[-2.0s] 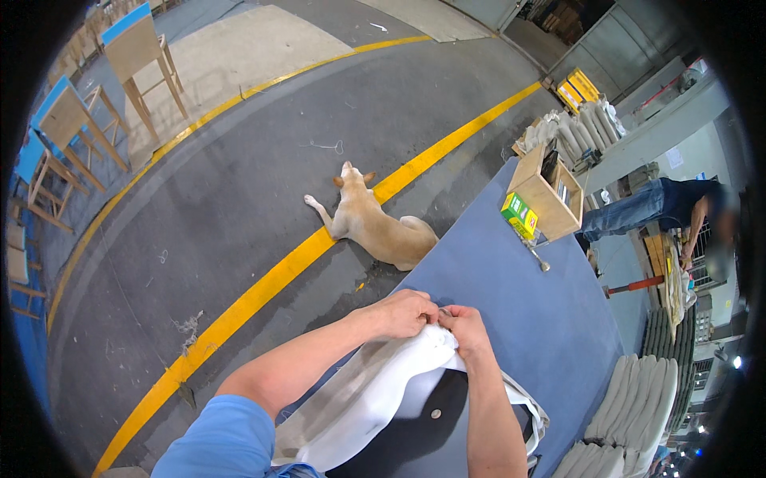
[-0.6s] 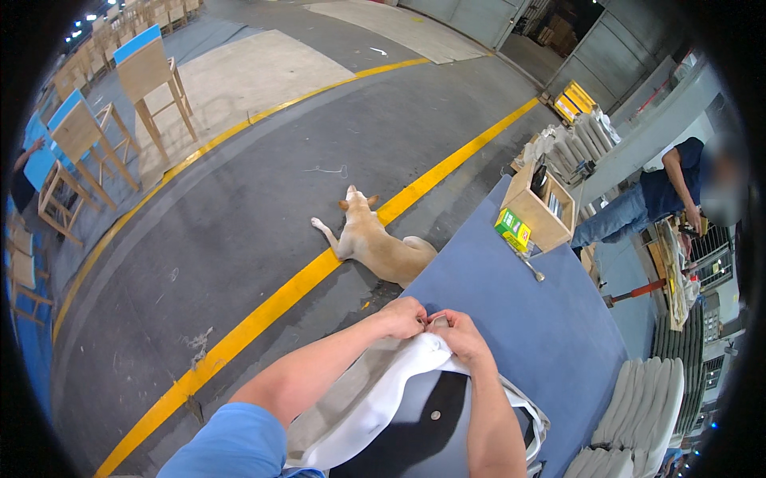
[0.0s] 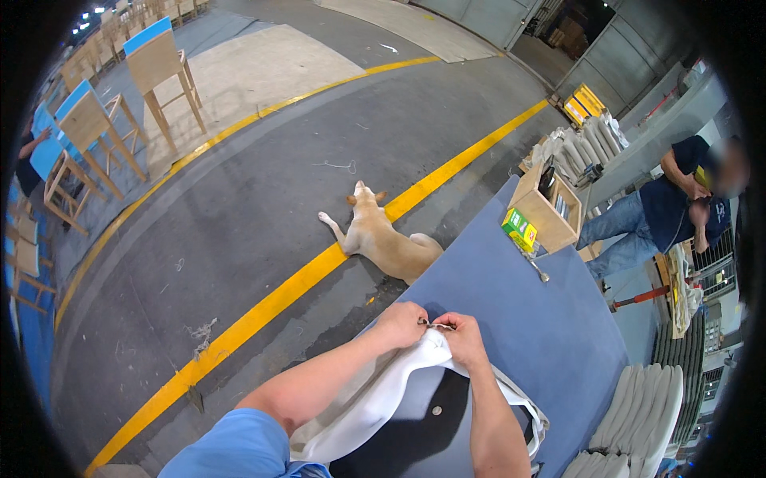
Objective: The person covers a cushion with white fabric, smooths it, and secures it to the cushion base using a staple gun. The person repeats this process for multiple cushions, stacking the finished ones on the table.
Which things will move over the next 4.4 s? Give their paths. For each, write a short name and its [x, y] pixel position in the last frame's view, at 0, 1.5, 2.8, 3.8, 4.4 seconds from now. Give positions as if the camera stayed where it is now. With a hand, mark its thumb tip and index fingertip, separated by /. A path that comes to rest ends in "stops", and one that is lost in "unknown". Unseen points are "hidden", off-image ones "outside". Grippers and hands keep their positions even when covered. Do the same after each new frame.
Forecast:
left hand: [424, 328]/[423, 322] [420, 344]/[428, 332] [419, 356]/[428, 344] [413, 361]/[429, 347] [413, 360]/[429, 347]
right hand: [433, 327]/[431, 325] [438, 336]/[435, 334] [449, 352]/[440, 346] [445, 347]/[443, 345] [444, 346]/[439, 341]

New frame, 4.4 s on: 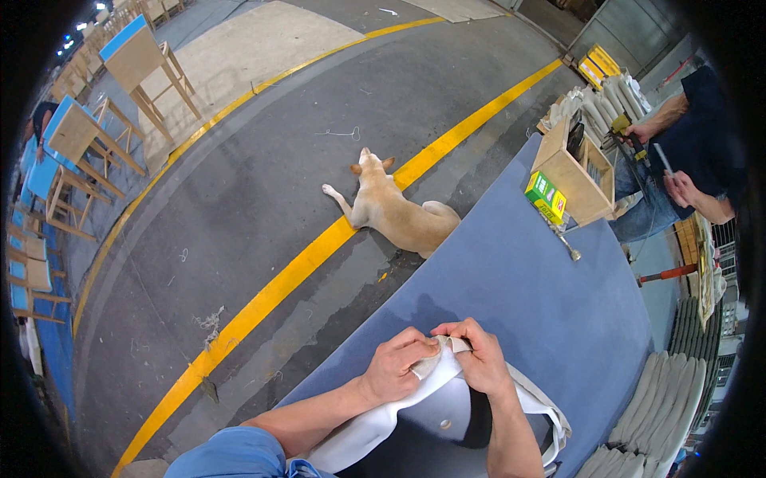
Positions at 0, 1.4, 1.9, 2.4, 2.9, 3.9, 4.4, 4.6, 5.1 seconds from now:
black-based seat cushion with white fabric cover: [433, 435] [432, 434] [432, 435] [430, 437] [427, 436] [438, 446] [439, 441] [439, 441] [421, 450]
gray pneumatic staple gun: hidden hidden hidden hidden hidden [540, 476] [544, 473] [565, 469] [483, 375]
left hand: [419, 362]/[437, 347] [422, 362]/[437, 348] [421, 361]/[437, 351] [426, 371]/[439, 359] [443, 330]/[451, 333] [449, 344]/[453, 329] [447, 343]/[451, 325] [448, 344]/[451, 324] [456, 345]/[455, 321]
right hand: [457, 345]/[451, 339] [456, 343]/[448, 338] [457, 350]/[457, 348] [458, 360]/[460, 359] [457, 361]/[451, 356] outside [538, 473]/[558, 468] [566, 461]/[574, 450] [464, 364]/[472, 348]

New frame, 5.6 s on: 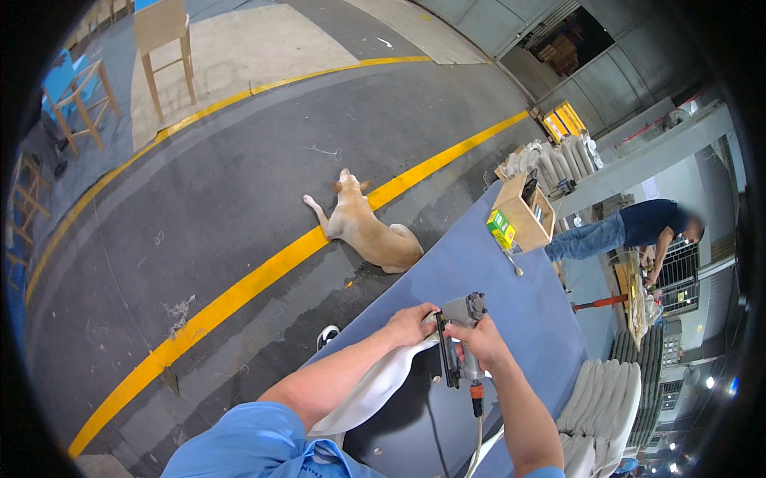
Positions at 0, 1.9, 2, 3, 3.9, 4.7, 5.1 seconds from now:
black-based seat cushion with white fabric cover: [413, 416] [426, 414] [433, 412] [538, 472] [543, 467] [543, 466] [538, 469]
gray pneumatic staple gun: [461, 331] [483, 469] stops
left hand: [437, 324]/[435, 310] [438, 314]/[439, 302] [443, 312]/[447, 298] [535, 455]/[605, 395] [564, 429]/[609, 412] [540, 422]/[600, 396] [600, 434]/[616, 391]
right hand: [445, 327]/[452, 321] [489, 448]/[478, 445] [495, 450]/[483, 445] [547, 475]/[557, 464] [576, 454]/[541, 460] [595, 449]/[575, 457] [588, 454]/[567, 458]

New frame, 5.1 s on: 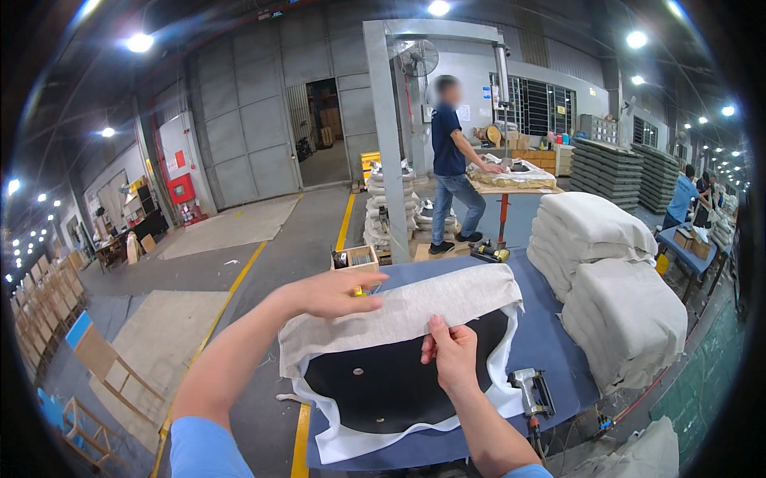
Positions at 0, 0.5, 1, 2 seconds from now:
gray pneumatic staple gun: [531, 393] [531, 393] [527, 389] [458, 350]
left hand: [376, 309]/[382, 281] [400, 318]/[398, 280] [397, 305]/[389, 283] [410, 325]/[402, 290]
right hand: [434, 315]/[426, 336] [442, 321]/[435, 333] [515, 399]/[523, 390] [440, 372]/[457, 329]

